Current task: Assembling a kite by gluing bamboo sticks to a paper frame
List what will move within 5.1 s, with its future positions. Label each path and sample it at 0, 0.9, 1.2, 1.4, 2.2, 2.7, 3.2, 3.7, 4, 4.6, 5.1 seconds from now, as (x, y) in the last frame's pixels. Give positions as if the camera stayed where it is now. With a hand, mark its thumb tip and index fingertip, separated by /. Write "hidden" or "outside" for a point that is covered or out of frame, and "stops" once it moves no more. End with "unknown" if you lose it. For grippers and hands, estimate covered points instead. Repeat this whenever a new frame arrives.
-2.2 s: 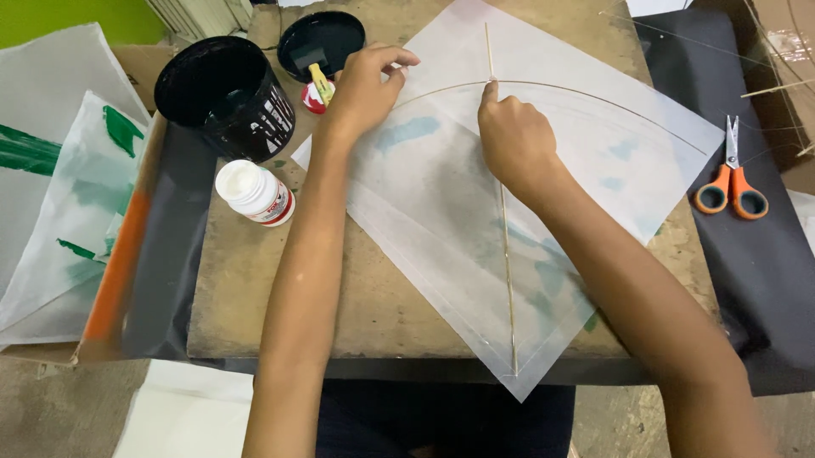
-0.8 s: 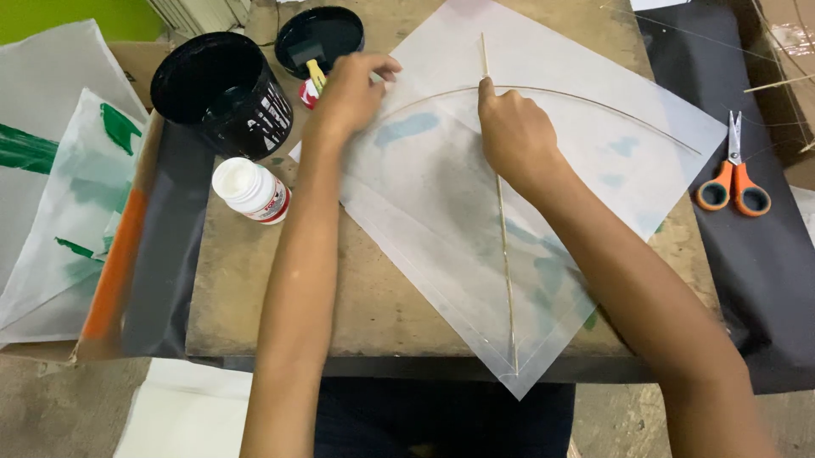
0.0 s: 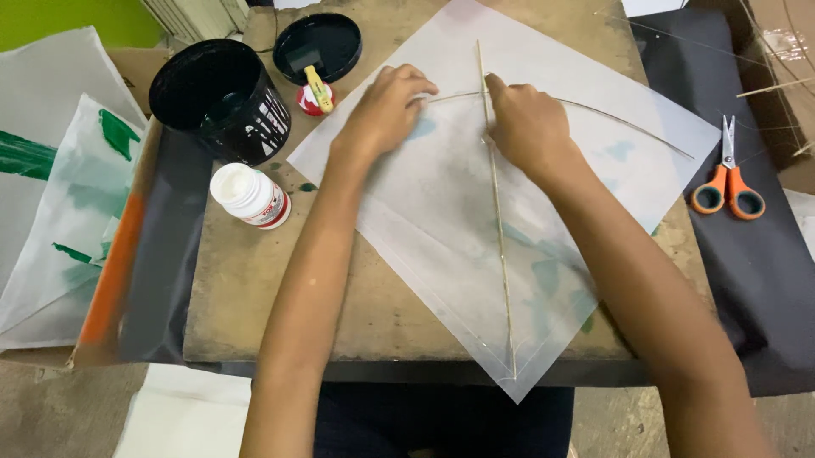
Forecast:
left hand: (415, 100)/(437, 94) (446, 119)/(462, 111) (451, 106)/(465, 103) (462, 91)/(477, 82) (473, 70)/(482, 63) (461, 66)/(481, 52) (473, 56)/(477, 61) (458, 72)/(481, 69) (456, 85)/(479, 82) (455, 116)/(476, 104) (460, 115)/(469, 110)
right hand: (501, 132)/(500, 99) (486, 138)/(493, 61) (487, 130)/(498, 52) (483, 123)/(518, 33) (483, 119)/(530, 30) (483, 122)/(523, 32) (482, 120)/(518, 29) (490, 119)/(520, 28) (489, 124)/(516, 33) (484, 133)/(484, 76) (485, 148)/(482, 100)

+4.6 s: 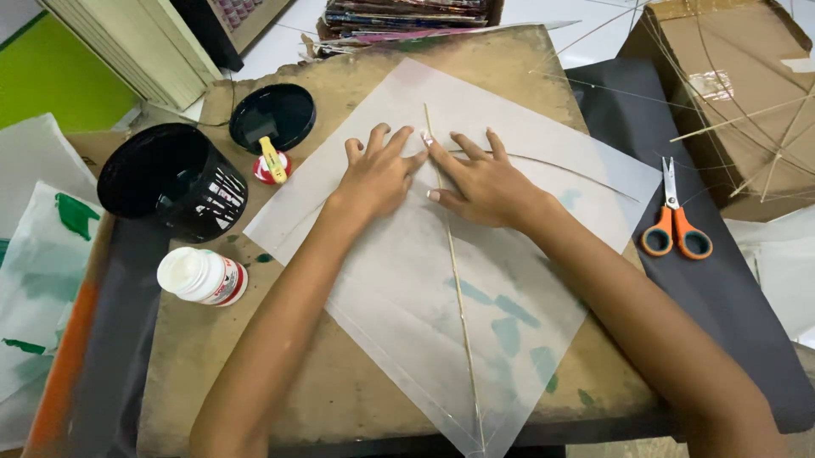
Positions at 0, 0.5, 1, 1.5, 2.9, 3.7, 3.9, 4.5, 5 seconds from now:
bamboo kite frame: (453, 258) (452, 260) (455, 267) (456, 264) (457, 266) (457, 257) (457, 257) (456, 242) (459, 249)
left hand: (406, 178)/(426, 164) (410, 176)/(421, 169) (409, 176)/(425, 167) (429, 225)/(441, 209) (434, 234)/(417, 188) (409, 147)/(408, 106) (427, 103)/(428, 63) (437, 98)/(429, 67) (444, 101)/(427, 69)
right hand: (433, 195)/(427, 140) (434, 210)/(427, 164) (443, 243)/(433, 191) (448, 257)/(437, 198) (464, 227)/(467, 178) (456, 189)/(458, 126) (453, 186)/(450, 120) (451, 216)/(435, 157) (450, 234)/(444, 168)

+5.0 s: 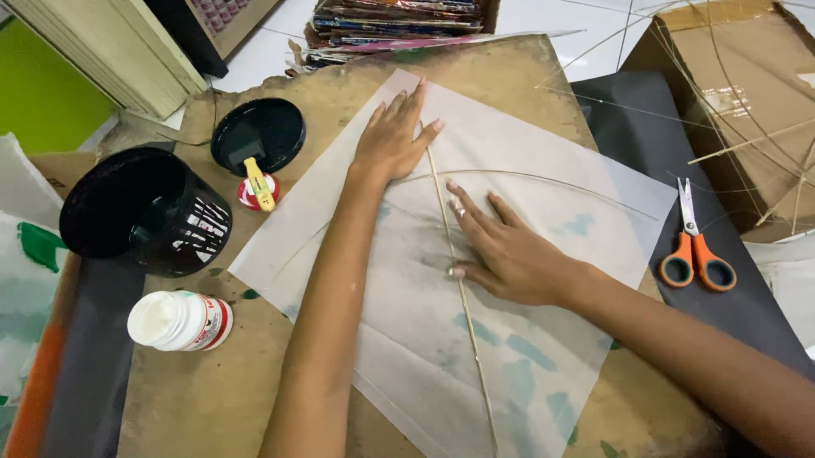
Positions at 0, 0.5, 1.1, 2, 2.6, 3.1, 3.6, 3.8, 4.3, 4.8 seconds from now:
bamboo kite frame: (461, 282) (461, 283) (459, 290) (464, 306) (464, 306) (465, 314) (465, 319) (465, 320) (468, 323) (470, 329)
left hand: (442, 123)/(423, 86) (446, 156)/(444, 106) (438, 244)/(431, 195) (427, 257)/(456, 211) (421, 255)/(455, 207) (429, 259)/(450, 208) (444, 356)/(485, 304) (441, 356)/(480, 302) (439, 359)/(478, 302) (443, 352)/(477, 305)
right hand: (453, 273)/(446, 202) (468, 260)/(455, 196) (464, 254)/(461, 184) (479, 305)/(454, 269) (493, 366)/(470, 324) (507, 433)/(483, 390) (499, 441)/(480, 367) (496, 447)/(478, 371) outside/(493, 442) outside

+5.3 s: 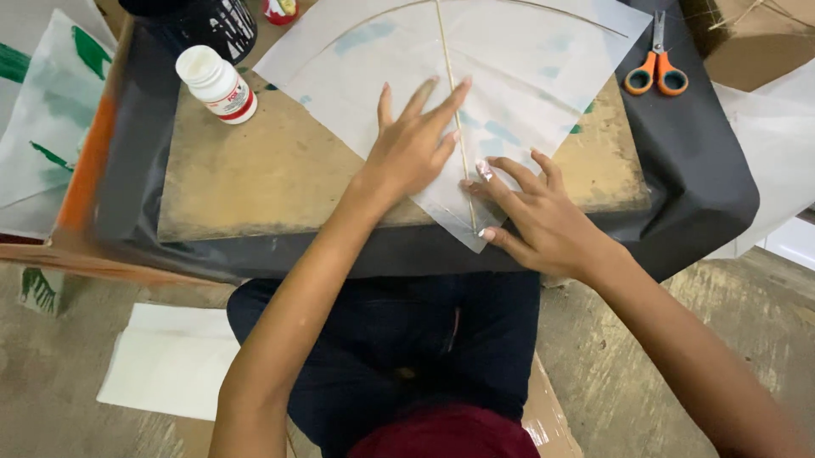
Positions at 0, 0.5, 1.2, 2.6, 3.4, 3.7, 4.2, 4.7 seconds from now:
bamboo kite frame: (453, 92) (453, 95) (453, 98) (458, 72) stops
left hand: (454, 137)/(467, 83) (455, 183)/(475, 147) (444, 175)/(466, 145) (403, 86)/(411, 62) (281, 43)/(285, 19) (209, 50)/(212, 32) (141, 53)/(139, 37) (154, 49)/(195, 42)
right hand: (481, 232)/(476, 172) (472, 240)/(475, 177) (477, 279)/(472, 221) (484, 94)/(487, 21) (341, 7)/outside (239, 48)/outside (202, 81)/(190, 63) (214, 79)/(221, 82)

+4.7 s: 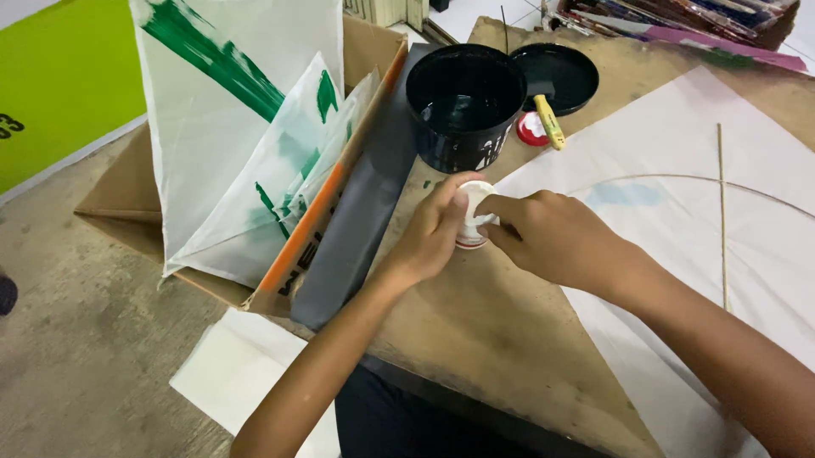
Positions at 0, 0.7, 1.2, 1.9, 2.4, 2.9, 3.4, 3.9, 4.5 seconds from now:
left hand: (459, 191)/(484, 178) (458, 194)/(485, 180) (458, 194)/(480, 176) (457, 200)/(473, 167) (456, 200)/(472, 168) (456, 199)/(467, 162) (441, 194)/(453, 152) (585, 226)/(604, 208) (520, 227)/(527, 213)
right hand: (493, 228)/(490, 224) (524, 245)/(510, 214) (532, 246)/(508, 215) (515, 227)/(495, 206) (515, 226)/(488, 202) (528, 238)/(501, 211) (573, 223)/(530, 185) (651, 242)/(621, 217) (612, 223)/(579, 220)

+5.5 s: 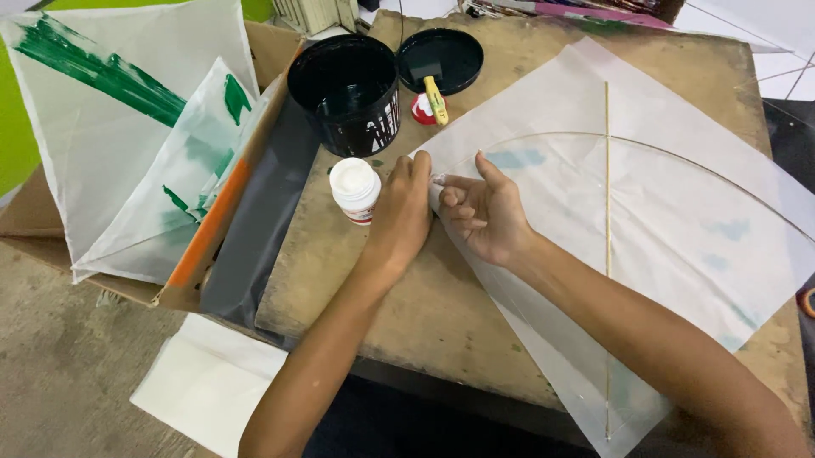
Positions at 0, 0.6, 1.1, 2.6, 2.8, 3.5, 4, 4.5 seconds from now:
left hand: (420, 184)/(425, 176) (434, 172)/(433, 161) (429, 179)/(429, 177) (439, 160)/(427, 152) (435, 157)/(431, 149) (445, 204)/(452, 178) (448, 190)/(453, 156) (443, 199)/(443, 168)
right hand: (479, 149)/(442, 180) (486, 142)/(445, 177) (490, 138)/(447, 172) (491, 138)/(448, 169) (494, 134)/(451, 165) (554, 154)/(542, 125) (546, 188)/(535, 161) (537, 201)/(530, 169)

